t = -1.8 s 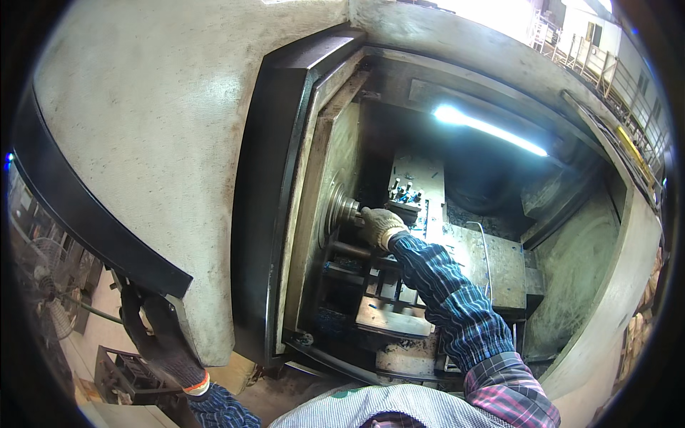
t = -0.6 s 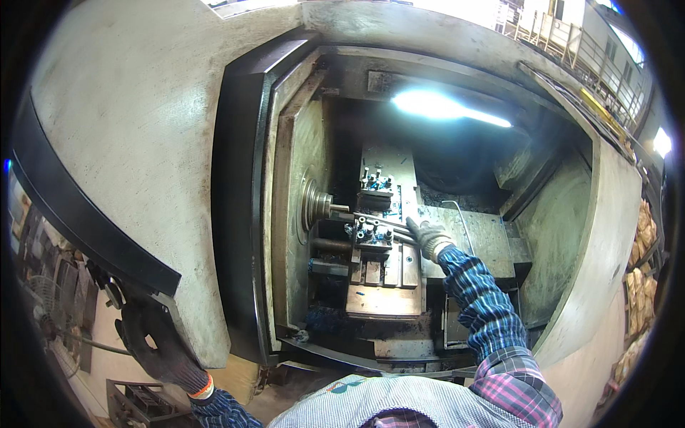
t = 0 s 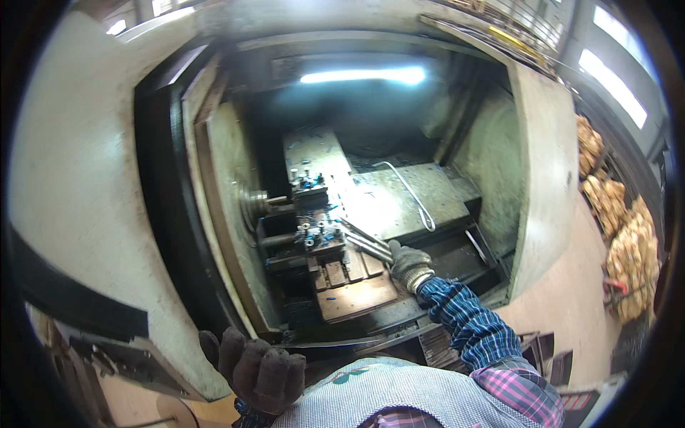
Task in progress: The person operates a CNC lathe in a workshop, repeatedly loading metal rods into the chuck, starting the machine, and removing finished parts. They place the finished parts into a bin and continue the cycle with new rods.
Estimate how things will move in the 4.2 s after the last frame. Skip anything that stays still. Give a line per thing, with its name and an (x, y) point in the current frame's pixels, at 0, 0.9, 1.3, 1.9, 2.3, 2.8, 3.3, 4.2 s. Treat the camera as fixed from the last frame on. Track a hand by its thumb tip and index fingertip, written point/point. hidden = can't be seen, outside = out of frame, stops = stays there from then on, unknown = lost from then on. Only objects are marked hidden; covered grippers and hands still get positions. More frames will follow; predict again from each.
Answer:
bunch of steel rods: (370, 244) (464, 398) (468, 408) (453, 392) (449, 390) (462, 384) (462, 384) hidden
left hand: (285, 357)/(276, 363) (468, 338)/(479, 321) (519, 358)/(531, 344) (538, 341)/(555, 334) (537, 335)/(550, 328) (550, 360)/(561, 357) outside unknown
right hand: (391, 260)/(395, 252) (458, 401)/(449, 409) (467, 402)/(464, 406) (453, 387)/(446, 386) (445, 387)/(432, 392) (442, 420)/(429, 421) outside unknown

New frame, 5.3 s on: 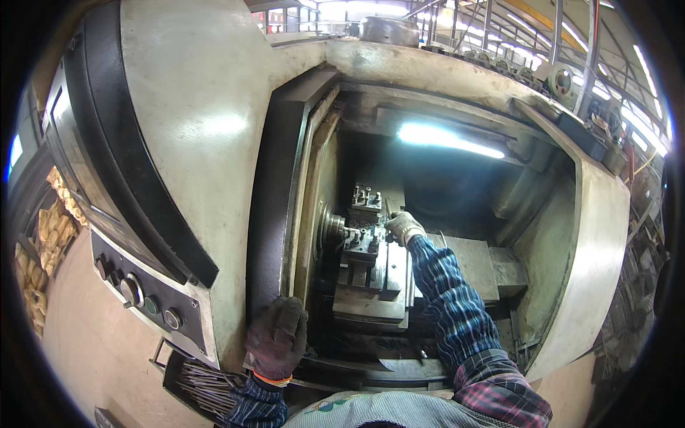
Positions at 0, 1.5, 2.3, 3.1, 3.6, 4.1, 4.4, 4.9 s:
steel rod: (387, 242) (429, 317) (388, 348) (461, 335) (426, 273) (373, 233) (360, 232) (350, 230)
steel rod: (352, 230) (352, 230) (352, 230) (403, 234) (412, 234) (182, 408) (150, 361) (155, 340)
left hand: (301, 314)/(299, 305) (334, 317)/(334, 306) (417, 204)/(408, 195) (416, 238)/(416, 236) (401, 244)/(393, 202) (149, 373)/(135, 353) (137, 331)/(124, 316) (154, 323)/(138, 310)
right hand: (388, 225)/(388, 223) (429, 331)/(427, 311) (396, 366)/(397, 358) (445, 364)/(443, 354) (428, 296)/(429, 292) (384, 238)/(388, 238) (370, 238)/(371, 235) (354, 237)/(361, 234)

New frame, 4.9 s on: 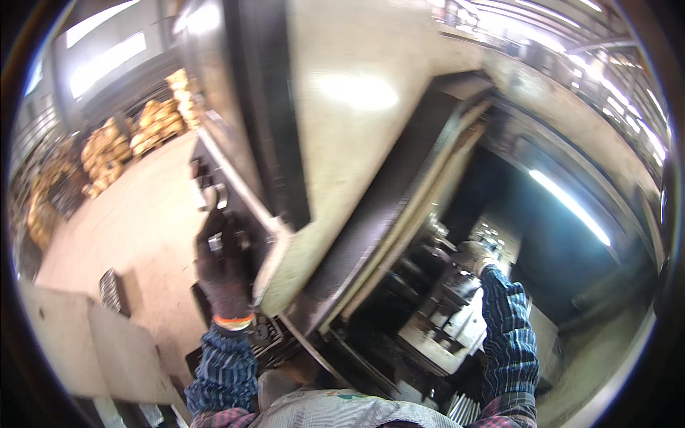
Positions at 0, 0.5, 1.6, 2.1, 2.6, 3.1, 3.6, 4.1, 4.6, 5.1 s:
steel rod: (217, 245) (249, 257) (271, 371) (178, 412) (153, 386) (130, 331) (113, 353) (111, 359) (98, 354) (100, 355)
left hand: (226, 231)/(218, 213) (256, 242)/(245, 210) (282, 360)/(273, 337) (181, 416)/(167, 395) (101, 403)/(96, 384) (86, 369)/(94, 360) unknown
right hand: (451, 256)/(458, 256) (451, 249)/(454, 239) (334, 381)/(328, 368) (227, 382)/(219, 376) (143, 389)/(141, 385) (110, 351)/(116, 360) (96, 373)/(105, 386) (94, 378)/(103, 389) (81, 368)/(91, 384) (83, 371)/(93, 385)

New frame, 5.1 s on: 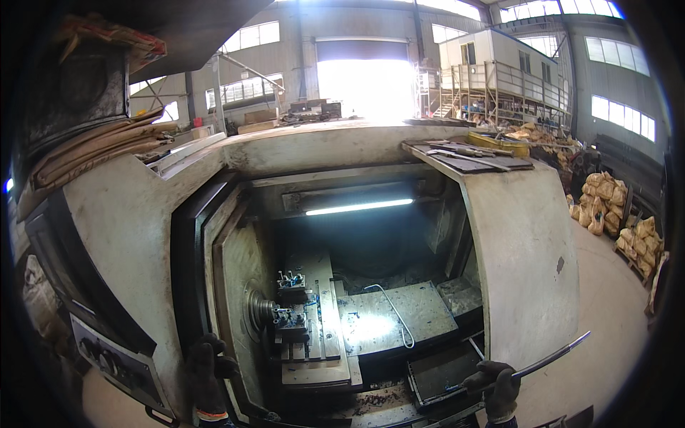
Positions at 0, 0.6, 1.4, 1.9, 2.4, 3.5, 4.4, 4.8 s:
steel rod: (281, 311) (281, 311) (281, 311) (286, 301) (317, 307) (112, 403) (124, 405) (126, 409)
steel rod: (518, 374) (519, 373) (513, 377) (509, 379) (503, 385) (341, 312) hidden hidden
steel rod: (320, 319) (320, 319) (320, 319) (320, 319) (320, 319) (320, 319) (317, 303) (297, 306)
left hand: (203, 345)/(210, 339) (207, 345)/(214, 340) (265, 350)/(265, 340) (285, 296)/(278, 286) (340, 309)/(338, 308) (115, 387)/(102, 374) (122, 387)/(110, 379) (125, 390)/(111, 381)
right hand: (512, 369)/(485, 366) (514, 367)/(487, 365) (507, 371)/(482, 366) (496, 375)/(478, 368) (490, 379)/(477, 370) (346, 315)/(346, 311) (343, 309)/(343, 303) (321, 311)/(316, 305)

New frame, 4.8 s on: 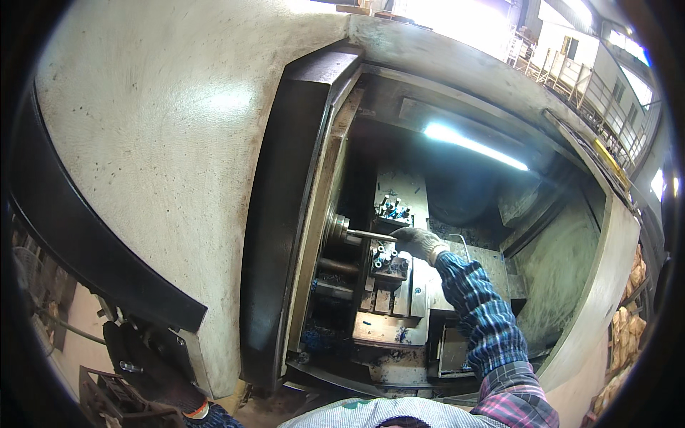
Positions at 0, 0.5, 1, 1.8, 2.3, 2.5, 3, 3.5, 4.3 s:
steel rod: (131, 367) (129, 369) (126, 372) (141, 381) (152, 387) (189, 404) outside outside outside
steel rod: (380, 236) (378, 239) (348, 231) (357, 232) (357, 232) (357, 232) hidden hidden hidden
left hand: (131, 339)/(111, 323) (134, 334)/(116, 328) (130, 332)/(114, 325) (153, 353)/(126, 339) (153, 351)/(131, 332) (201, 376)/(193, 347) outside outside outside
right hand: (395, 246)/(390, 237) (399, 252)/(405, 248) (347, 253)/(353, 228) (327, 304)/(323, 278) (363, 358)/(370, 332) (384, 371)/(402, 343) outside/(434, 423) outside outside

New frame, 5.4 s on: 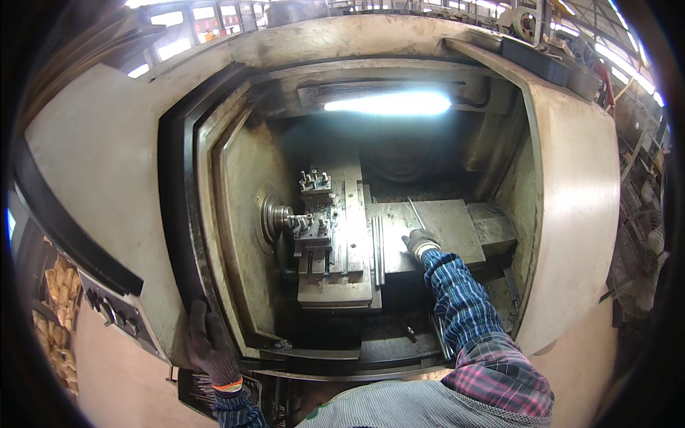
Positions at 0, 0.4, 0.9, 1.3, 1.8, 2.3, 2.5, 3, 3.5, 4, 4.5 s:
steel rod: (298, 218) (298, 218) (298, 218) (298, 218) (298, 218) (298, 218) (298, 218) (298, 218) (298, 216) (300, 216) (361, 208)
steel rod: (381, 250) (381, 250) (381, 250) (381, 250) (384, 243) (355, 303) (328, 311) (370, 307) (421, 319) (398, 292) (399, 294)
left hand: (204, 323)/(196, 310) (197, 328)/(185, 321) (198, 326)/(186, 322) (204, 326)/(192, 317) (215, 320)/(206, 310) (218, 319)/(207, 309) (218, 317)/(206, 305) (330, 267)/(311, 245) (295, 214)/(287, 205) (295, 218)/(289, 210) (377, 209)/(378, 206)
right hand: (403, 237)/(414, 239) (382, 217)/(392, 216) (378, 226)/(387, 213) (373, 275)/(389, 261) (388, 278)/(384, 275) (363, 320)/(372, 323) (341, 325)/(352, 324) (384, 327)/(377, 337) (425, 340)/(415, 348) (400, 319)/(400, 316) (403, 315)/(404, 324)

